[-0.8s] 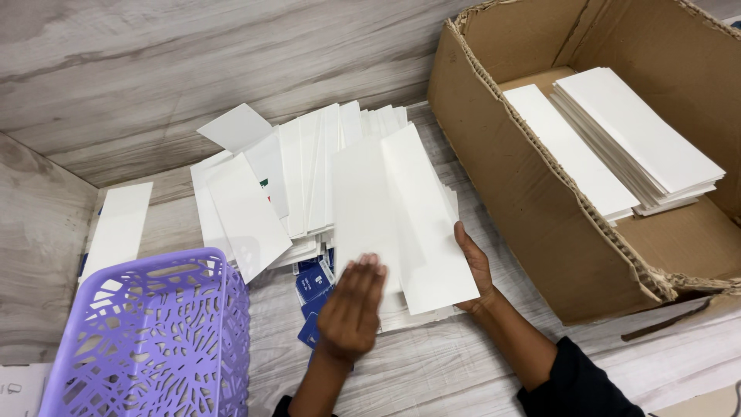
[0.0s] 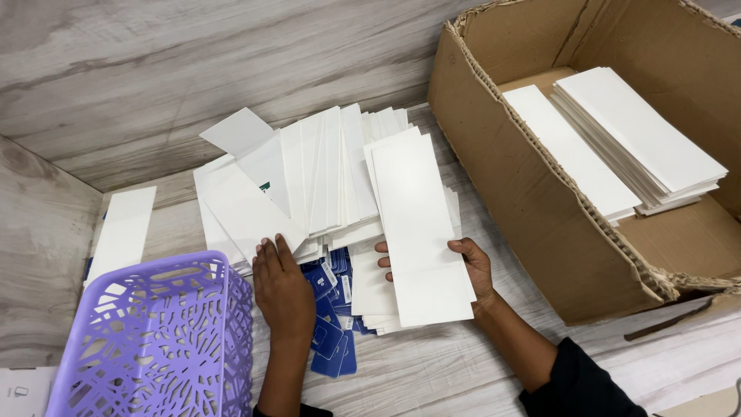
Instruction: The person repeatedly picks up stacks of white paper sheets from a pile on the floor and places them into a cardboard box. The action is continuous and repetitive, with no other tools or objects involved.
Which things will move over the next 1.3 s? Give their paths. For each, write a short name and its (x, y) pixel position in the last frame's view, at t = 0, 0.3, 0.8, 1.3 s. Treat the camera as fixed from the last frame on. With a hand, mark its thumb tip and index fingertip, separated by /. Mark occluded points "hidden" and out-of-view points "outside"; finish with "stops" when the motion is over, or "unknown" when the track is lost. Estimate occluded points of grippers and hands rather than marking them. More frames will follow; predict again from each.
white paper sheet: (249, 212) (323, 211) (426, 229) hidden
left hand: (285, 267)/(275, 235) (337, 265)/(341, 243) (440, 318)/(437, 287) (332, 237)/(332, 212)

